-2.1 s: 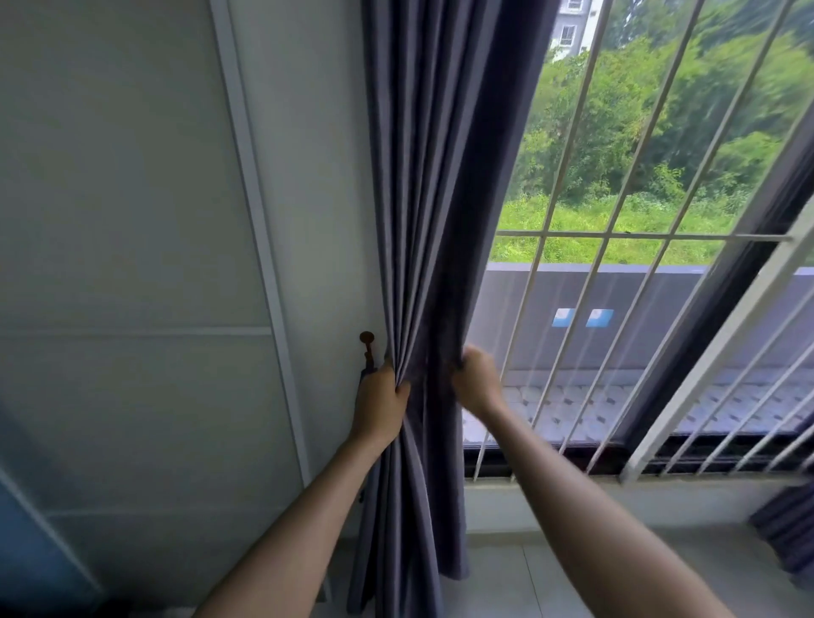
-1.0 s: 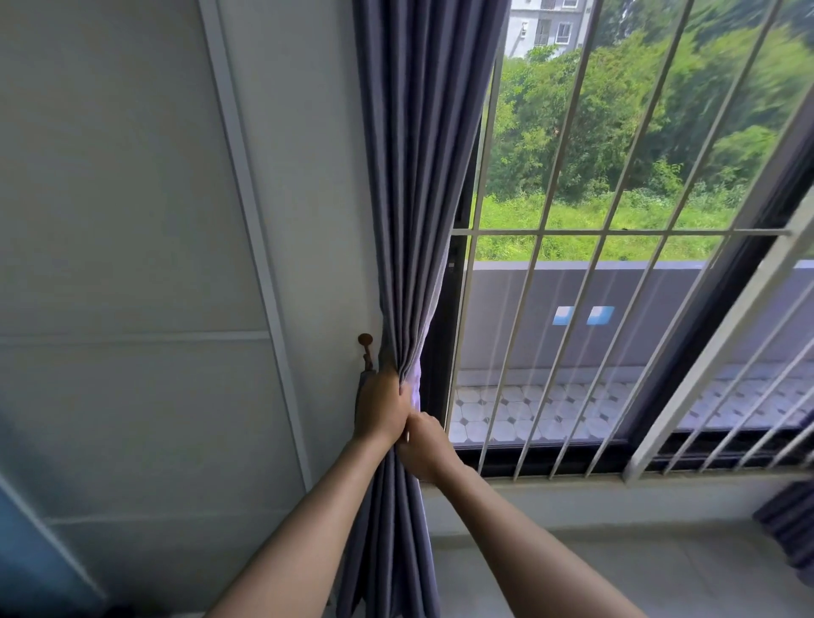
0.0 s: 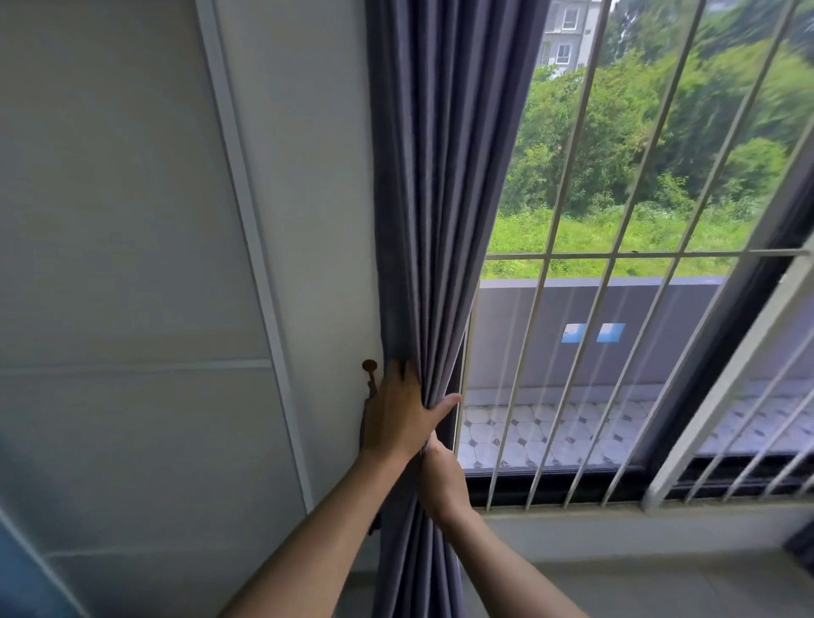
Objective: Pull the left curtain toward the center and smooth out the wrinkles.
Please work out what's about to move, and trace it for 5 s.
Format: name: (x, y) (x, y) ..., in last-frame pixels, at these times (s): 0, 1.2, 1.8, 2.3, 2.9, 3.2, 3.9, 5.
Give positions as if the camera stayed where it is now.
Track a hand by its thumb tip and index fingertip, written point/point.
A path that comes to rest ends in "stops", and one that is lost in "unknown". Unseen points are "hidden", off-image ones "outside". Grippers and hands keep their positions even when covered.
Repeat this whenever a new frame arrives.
purple pleated curtain: (424, 312) (430, 318) (439, 323) (440, 321) (454, 320) (456, 322) (444, 333) (437, 330)
left hand: (457, 389)/(415, 362) (425, 389)/(424, 374) (445, 395)/(443, 380) (438, 394)/(439, 366) (422, 389)/(421, 363) (431, 392)/(439, 369) (416, 404)/(410, 392) (424, 415)/(418, 402)
right hand: (415, 439)/(418, 407) (398, 437)/(433, 377) (423, 435)/(441, 382) (430, 439)/(439, 392) (459, 453)/(450, 438) (465, 456)/(454, 444) (457, 450)/(471, 407) (424, 460)/(443, 421)

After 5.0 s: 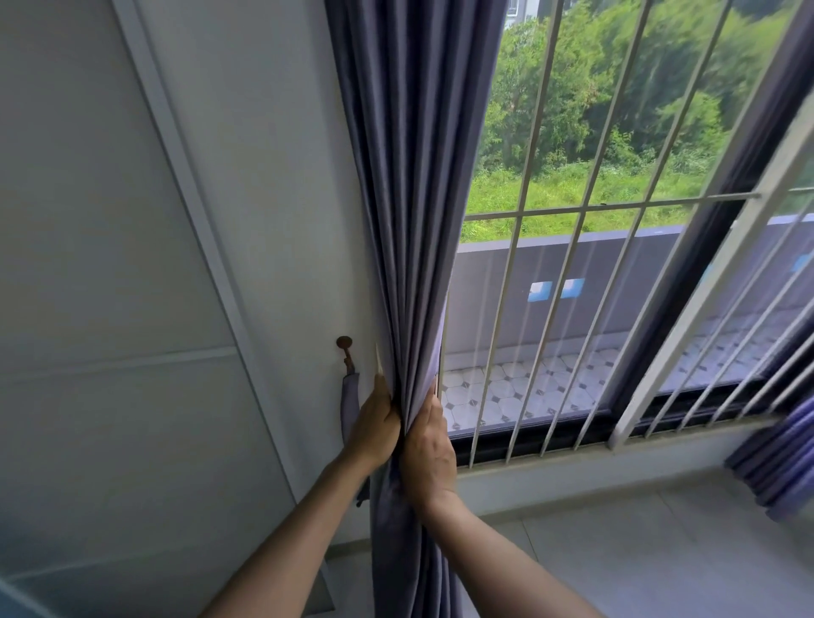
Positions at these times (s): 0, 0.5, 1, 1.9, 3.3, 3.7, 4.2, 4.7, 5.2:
purple pleated curtain: (413, 299) (413, 300) (412, 301) (411, 305) (411, 276) stops
left hand: (408, 388)/(400, 375) (399, 398)/(404, 372) (403, 378)/(393, 363) (411, 389)/(390, 368) (415, 388)/(404, 377) (413, 378)/(406, 385) (417, 381)/(395, 370) (424, 383)/(417, 382) (427, 385)/(406, 389)
right hand: (411, 433)/(426, 392) (411, 420)/(421, 393) (422, 425)/(423, 397) (425, 452)/(433, 396) (415, 384)/(405, 373) (411, 379)/(412, 375) (411, 372)/(414, 376) stops

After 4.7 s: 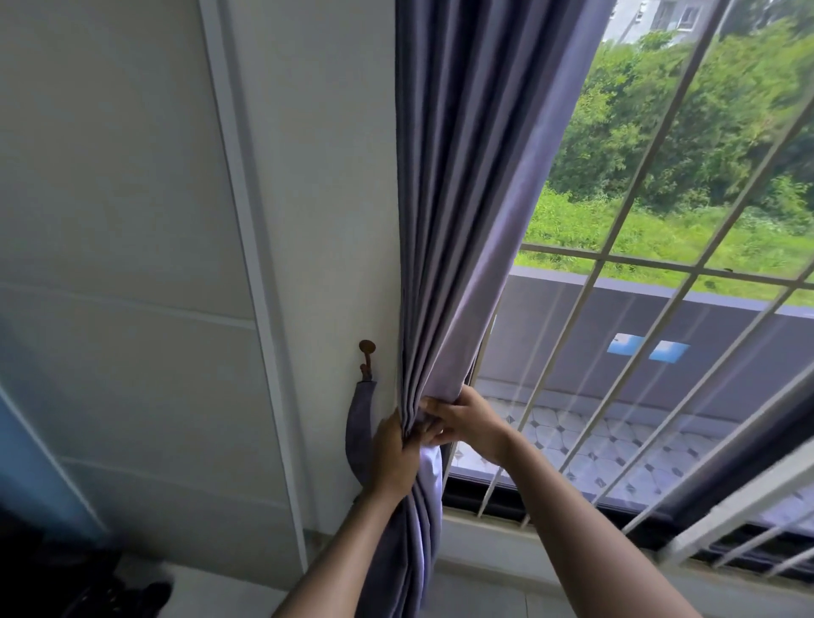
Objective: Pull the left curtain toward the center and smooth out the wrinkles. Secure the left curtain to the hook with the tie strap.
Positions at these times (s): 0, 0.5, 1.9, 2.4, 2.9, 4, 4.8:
purple pleated curtain: (448, 299) (443, 295) (462, 312) (453, 318) (444, 301) (444, 298) (439, 303)
purple fabric tie strap: (357, 436) (357, 436) (357, 436) (332, 473) (369, 420) (424, 472) (425, 462)
left hand: (429, 420)/(425, 416) (428, 427)/(410, 419) (367, 412)/(343, 393) (353, 425)/(357, 442) (366, 425)/(375, 443) (411, 425)/(410, 417) (431, 410)/(413, 400)
right hand: (419, 405)/(419, 405) (414, 400)/(413, 405) (422, 409)/(421, 418) (408, 415)/(411, 425) (415, 423)/(420, 432) (417, 426)/(411, 435) (430, 432)/(428, 443)

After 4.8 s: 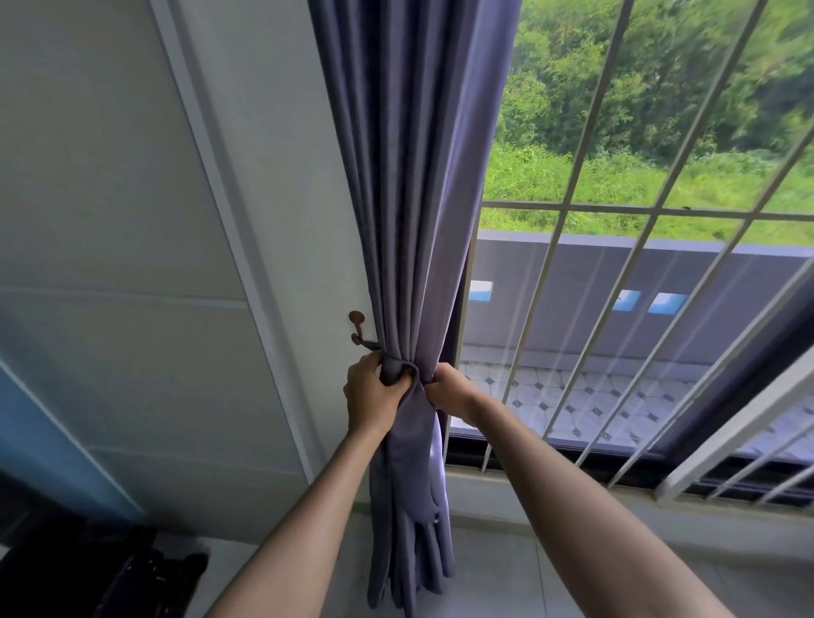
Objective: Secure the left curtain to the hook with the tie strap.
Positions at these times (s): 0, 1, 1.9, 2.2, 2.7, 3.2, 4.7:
purple pleated curtain: (415, 268) (408, 262) (401, 258) (402, 265) (407, 260) (407, 260) (414, 258)
purple fabric tie strap: (412, 414) (398, 360) (402, 365) (389, 364) (413, 363) (388, 360) (395, 356)
left hand: (413, 366)/(398, 360) (404, 354)/(389, 362) (391, 364)/(381, 370) (386, 362)/(378, 365) (392, 361)/(383, 362) (390, 358)/(383, 358) (403, 356)/(396, 361)
right hand: (417, 389)/(415, 398) (389, 420)/(409, 423) (415, 373)/(417, 355) (396, 374)/(391, 351) (425, 357)/(425, 352) (398, 372)/(383, 348) (395, 361)/(392, 329)

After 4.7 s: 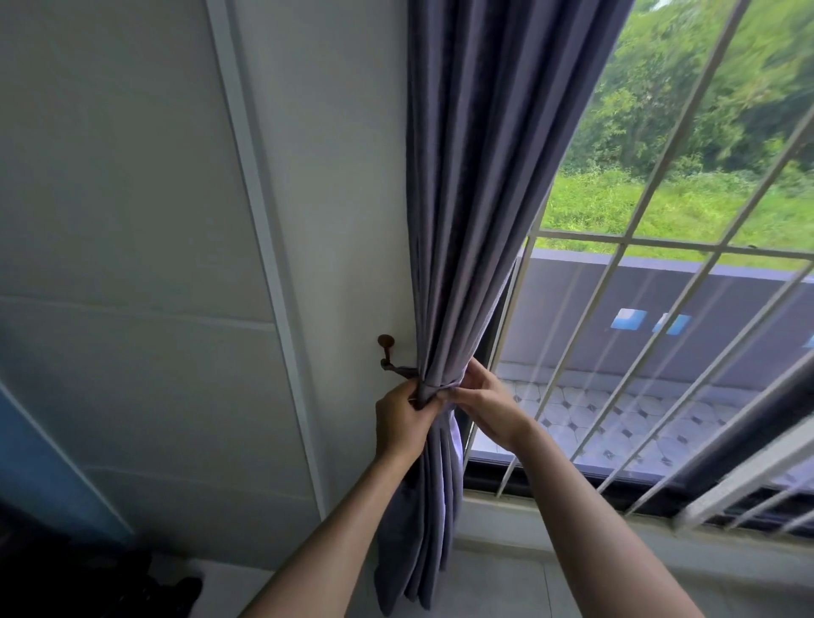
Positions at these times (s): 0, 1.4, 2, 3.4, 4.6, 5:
purple pleated curtain: (460, 287) (458, 285) (460, 289) (458, 292) (445, 298) (465, 300)
purple fabric tie strap: (438, 390) (434, 390) (439, 400) (435, 398) (444, 424) (461, 417)
left hand: (448, 391)/(438, 396) (417, 377)/(417, 380) (420, 378)/(413, 374) (403, 414)/(395, 413) (447, 436)/(439, 446) (460, 425)/(461, 450)
right hand: (439, 396)/(434, 360) (430, 390)/(448, 374) (434, 412)/(454, 381) (444, 415)/(449, 396) (444, 443)/(441, 411) (463, 487)/(450, 400)

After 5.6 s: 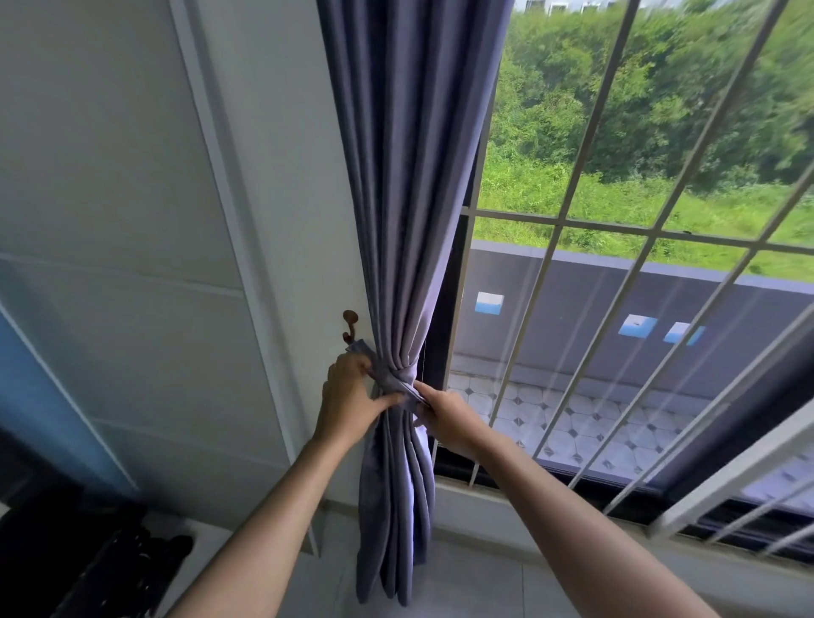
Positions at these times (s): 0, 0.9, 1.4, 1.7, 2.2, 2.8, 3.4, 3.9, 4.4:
purple pleated curtain: (407, 274) (407, 266) (401, 262) (404, 265) (415, 263) (408, 264) (424, 262) (423, 261) (419, 268)
purple fabric tie strap: (394, 380) (411, 367) (405, 365) (408, 370) (407, 359) (398, 362) (404, 354) (399, 359) (394, 363)
left hand: (408, 393)/(381, 373) (415, 368)/(396, 354) (414, 361)/(389, 361) (421, 367)/(389, 346) (423, 352)/(398, 339) (391, 370)/(407, 356) (379, 358)/(395, 344) (373, 346)/(395, 333) (369, 355)/(365, 355)
right hand: (417, 405)/(399, 397) (449, 324)/(459, 324) (420, 369)/(430, 347) (433, 369)/(425, 375) (441, 338)/(432, 338) (398, 373)/(398, 339) (401, 361)/(404, 342) (397, 368)/(396, 345) (389, 369)/(418, 351)

